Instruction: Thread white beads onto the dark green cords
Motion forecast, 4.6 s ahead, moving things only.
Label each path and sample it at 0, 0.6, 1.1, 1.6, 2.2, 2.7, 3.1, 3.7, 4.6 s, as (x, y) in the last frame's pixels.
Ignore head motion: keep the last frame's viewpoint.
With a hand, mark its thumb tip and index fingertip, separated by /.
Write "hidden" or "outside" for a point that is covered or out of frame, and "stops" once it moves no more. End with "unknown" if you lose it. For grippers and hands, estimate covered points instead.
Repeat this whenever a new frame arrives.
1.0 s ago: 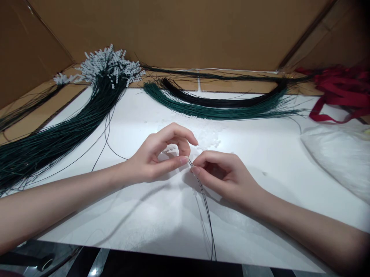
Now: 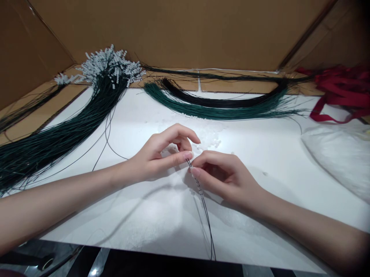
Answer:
left hand: (193, 157)/(199, 144) (194, 166)/(207, 154) (193, 170)/(208, 155) (194, 169)/(208, 154) (192, 164)/(206, 153) (193, 171)/(207, 155) (192, 171)/(204, 162) (191, 171)/(205, 161) (192, 168)/(201, 169)
right hand: (193, 170)/(194, 179) (192, 170)/(192, 178) (193, 168)/(190, 175) (193, 178)/(194, 179) stops

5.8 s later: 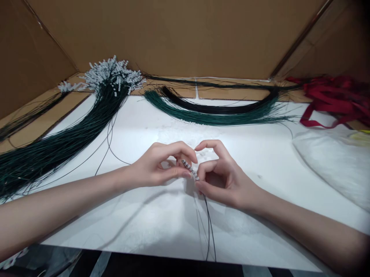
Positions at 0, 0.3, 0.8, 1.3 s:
left hand: (193, 177)/(195, 165) (190, 170)/(191, 169) (187, 168)/(189, 169) (190, 168)/(190, 160)
right hand: (196, 186)/(198, 154) (194, 191)/(194, 154) (194, 196)/(192, 156) (193, 190)/(190, 152)

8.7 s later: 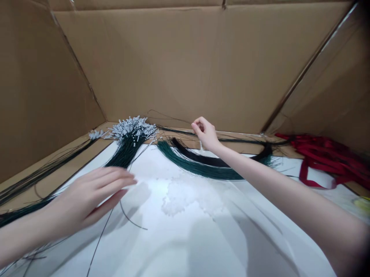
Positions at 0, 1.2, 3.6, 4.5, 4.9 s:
long dark green cord: (176, 119) hidden hidden outside outside
left hand: (121, 195)/(136, 187) (209, 141)/(215, 125) outside (185, 219)/(187, 221) (185, 231)/(187, 213)
right hand: (191, 124)/(194, 129) (201, 139)/(201, 139) (266, 175)/(274, 241) (190, 241)/outside (205, 226)/outside

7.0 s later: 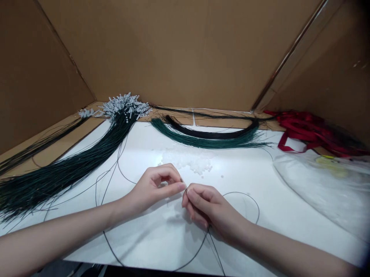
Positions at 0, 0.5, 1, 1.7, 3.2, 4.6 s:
long dark green cord: (208, 230) (211, 220) (210, 219) (210, 218) (205, 221) (204, 223)
left hand: (185, 186)/(180, 190) (175, 180)/(178, 179) (172, 175)/(170, 172) (172, 168)/(171, 169) (183, 198)/(183, 184) (182, 198)/(184, 190)
right hand: (184, 187)/(185, 207) (187, 190)/(192, 202) (186, 191)/(195, 205) (187, 188)/(190, 199) (184, 200)/(192, 205) (187, 203)/(195, 209)

